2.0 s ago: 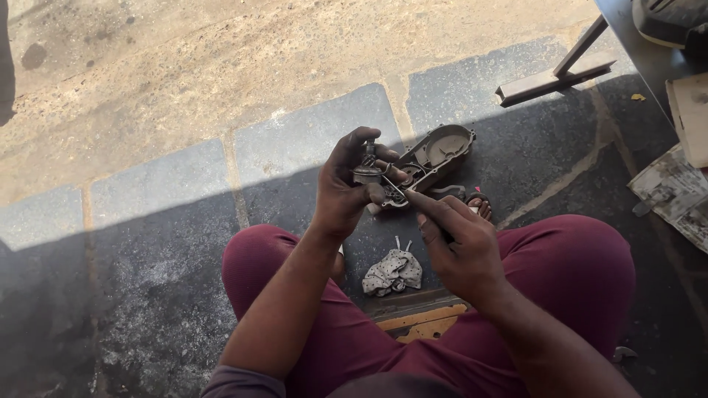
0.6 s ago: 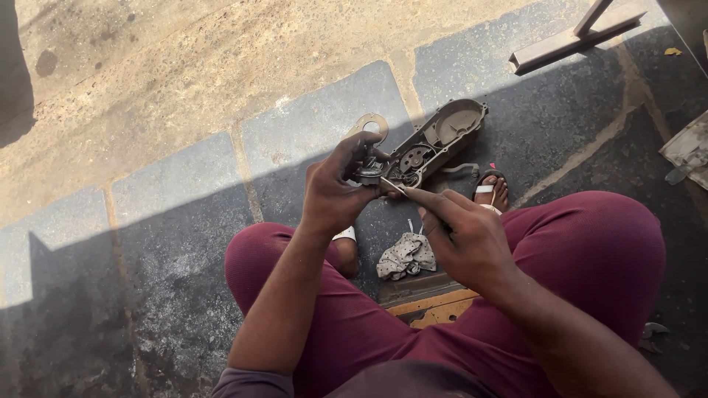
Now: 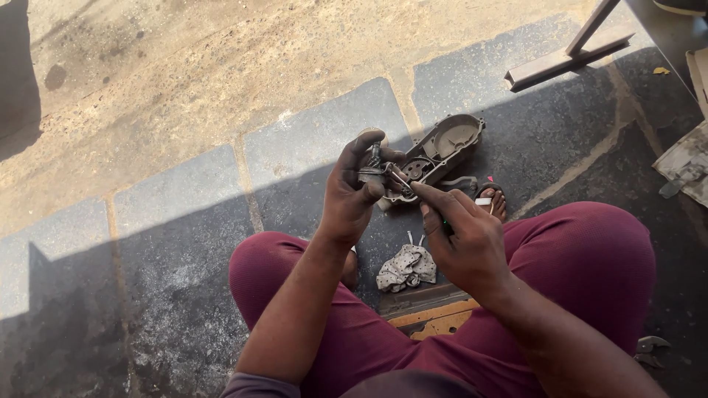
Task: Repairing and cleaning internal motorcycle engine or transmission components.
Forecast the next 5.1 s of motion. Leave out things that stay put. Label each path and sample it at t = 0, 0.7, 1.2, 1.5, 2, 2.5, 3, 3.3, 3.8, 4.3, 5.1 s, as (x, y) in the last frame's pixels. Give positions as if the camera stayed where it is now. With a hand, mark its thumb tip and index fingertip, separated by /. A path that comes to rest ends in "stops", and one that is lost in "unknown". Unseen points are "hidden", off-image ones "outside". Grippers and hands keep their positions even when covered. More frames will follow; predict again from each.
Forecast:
small metal starter gear with spring clip: (372, 174) (387, 182) (393, 184) (390, 184) (403, 186) (393, 190) (373, 201) (372, 205) (385, 196) (361, 186) (364, 176)
green-handled screwdriver: (409, 187) (421, 188) (426, 187) (431, 186) (423, 204) (413, 225) (403, 248) (405, 240) (402, 224) (438, 255) (435, 276)
dirty white rag: (406, 269) (406, 269) (406, 269) (406, 269) (406, 269) (406, 269) (406, 269) (406, 269) (406, 269) (406, 269) (418, 181)
left hand: (374, 188)/(379, 134) (411, 196)/(399, 146) (414, 195)/(406, 152) (410, 190)/(407, 161) (393, 185)/(403, 158) (381, 175)/(403, 153) (356, 161)/(386, 159) (356, 163)/(392, 167) (379, 171)/(398, 175) (369, 170)/(381, 170) (356, 152)/(377, 156)
right hand: (426, 208)/(418, 184) (433, 208)/(428, 183) (438, 208)/(433, 188) (443, 205)/(435, 184) (427, 198)/(437, 177) (407, 201)/(405, 175) (414, 213)/(405, 201) (423, 204)/(411, 192) (418, 194)/(407, 177) (444, 258)/(446, 252) (443, 173)/(424, 176)

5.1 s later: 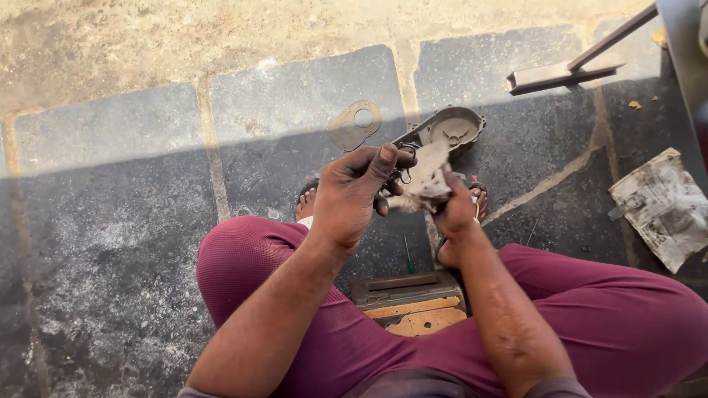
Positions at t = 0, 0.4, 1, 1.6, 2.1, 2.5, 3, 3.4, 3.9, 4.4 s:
small metal starter gear with spring clip: (389, 180) (403, 214) hidden hidden (415, 204) (425, 213) (408, 230) (418, 236) (418, 230) (414, 246)
dirty white rag: (425, 179) (442, 183) (458, 187) (474, 176) (417, 272) stops
left hand: (387, 151)/(405, 157) (417, 183)/(426, 185) (444, 207)/(440, 184) (438, 190)/(449, 189) (423, 179)/(431, 187) (423, 186)/(439, 201) (380, 184)/(425, 183) (373, 189)/(425, 200) (412, 201)/(419, 167) (411, 223)/(422, 162)
right hand: (444, 169)/(420, 167) (439, 205)/(454, 172) (456, 202)/(463, 181) (478, 181)/(477, 168) (422, 242)/(428, 208) (444, 231)/(438, 218) (444, 259)/(447, 250) (426, 261)/(425, 253) (423, 260)/(421, 247) (422, 265)/(429, 255)

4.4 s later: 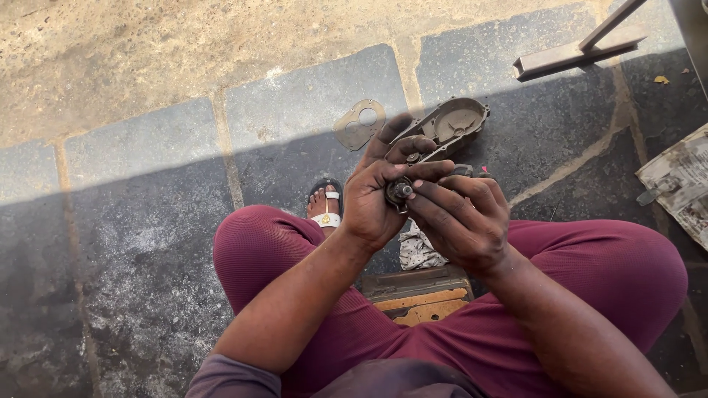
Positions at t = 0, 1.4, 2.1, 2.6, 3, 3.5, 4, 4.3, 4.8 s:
small metal starter gear with spring clip: (399, 191) (404, 184) (431, 174) (442, 163) (429, 168) (437, 175) (430, 176) (422, 176) (393, 156)
left hand: (396, 171)/(404, 117) (399, 161)/(404, 120) (437, 193)/(434, 145) (435, 180)/(430, 155) (425, 171)/(419, 146) (441, 200)/(439, 157) (436, 197)/(434, 162) (430, 197)/(428, 163) (395, 169)/(398, 144)
right hand: (407, 208)/(411, 196) (413, 201)/(420, 191) (437, 190)/(451, 170) (444, 185)/(460, 172) (446, 186)/(459, 162) (456, 183)/(465, 166) (451, 181)/(454, 167) (444, 181)/(449, 163) (544, 171)/(568, 141)

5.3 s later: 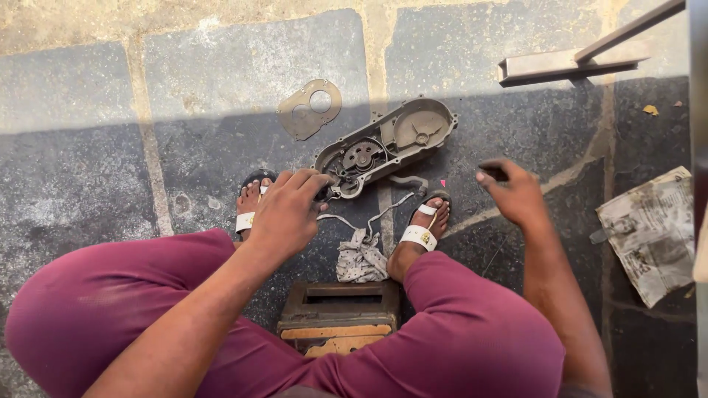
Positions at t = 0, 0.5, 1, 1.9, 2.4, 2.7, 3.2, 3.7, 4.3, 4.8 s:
small metal starter gear with spring clip: (324, 190) (315, 179) (314, 172) (328, 167) (324, 168) (324, 169) (326, 163) (335, 150) (342, 149) hidden
gray metal transmission cover: (385, 146) (387, 150) (388, 165) (390, 178) (389, 178) (390, 177) (383, 181) (389, 144) (390, 143) (410, 152)
left hand: (321, 206)/(327, 179) (316, 194)/(318, 168) (317, 185)/(318, 160) (317, 178)/(329, 164) (325, 178)/(323, 162) (333, 173)/(319, 167) (335, 170)/(326, 161) (348, 188)/(336, 146) (351, 176)/(345, 138) (364, 184)/(364, 148)
right hand: (481, 173)/(489, 161) (434, 124)/(423, 102) (449, 166)/(436, 138) (440, 205)/(439, 171) (440, 204)/(440, 171) (441, 204)/(440, 170) (442, 188)/(440, 156) (445, 143)/(441, 118) (444, 154)/(452, 162) (439, 193)/(444, 196)

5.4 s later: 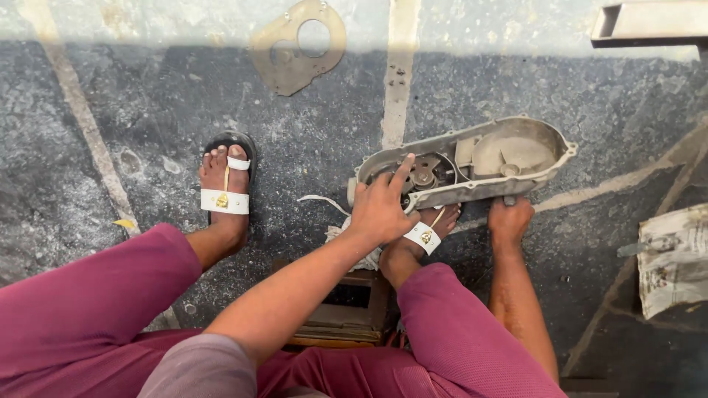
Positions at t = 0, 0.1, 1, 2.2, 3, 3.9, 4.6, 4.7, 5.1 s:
small metal starter gear with spring clip: hidden hidden hidden (365, 163) (351, 156) (345, 150) (350, 147) stops
gray metal transmission cover: (461, 166) (459, 166) (457, 178) (441, 163) (445, 153) (442, 149) stops
left hand: (415, 218)/(407, 155) (415, 216)/(408, 153) (409, 218)/(410, 155) (379, 211)/(378, 165) (387, 201)/(370, 153) (387, 201)/(371, 149) stops
right hand: (498, 191)/(506, 191) (500, 187)/(506, 187) (489, 208)/(498, 205) (539, 167)/(552, 137) (549, 154)/(557, 122) (547, 147)/(556, 118) stops

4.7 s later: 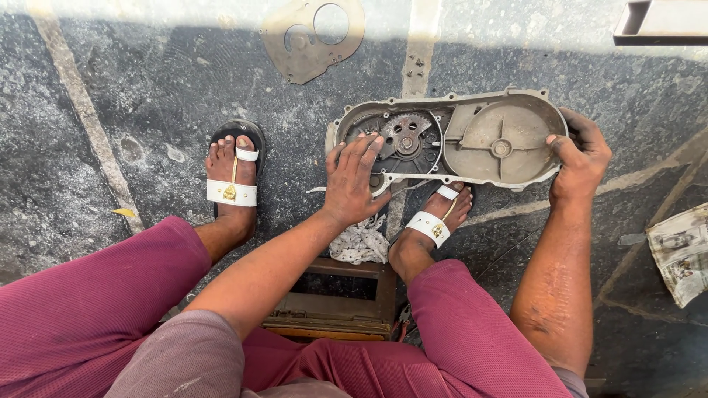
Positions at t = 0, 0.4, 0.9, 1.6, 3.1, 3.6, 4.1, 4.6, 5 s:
small metal starter gear with spring clip: (368, 137) (372, 138) (384, 152) (493, 250) stops
dirty white rag: (358, 242) (358, 242) (358, 242) (358, 242) (486, 250) (474, 250) (478, 233) (540, 218) (488, 221)
gray metal transmission cover: (447, 140) (444, 138) (441, 141) (448, 137) (453, 160) (462, 187) (454, 197) stops
left hand: (389, 192)/(379, 141) (387, 190)/(375, 138) (390, 195)/(377, 133) (409, 240)/(400, 229) (440, 193)/(448, 168) (451, 224)/(455, 205) (449, 183)/(497, 200) (510, 267)/(518, 247) (498, 222)/(524, 227)
right hand: (553, 142)/(564, 112) (551, 141)/(561, 111) (541, 139)/(568, 104) (536, 205)/(553, 194) (505, 239)/(520, 239) (485, 245)/(498, 241) (518, 254)/(529, 233) (555, 233)/(563, 214) (512, 236)/(514, 225)

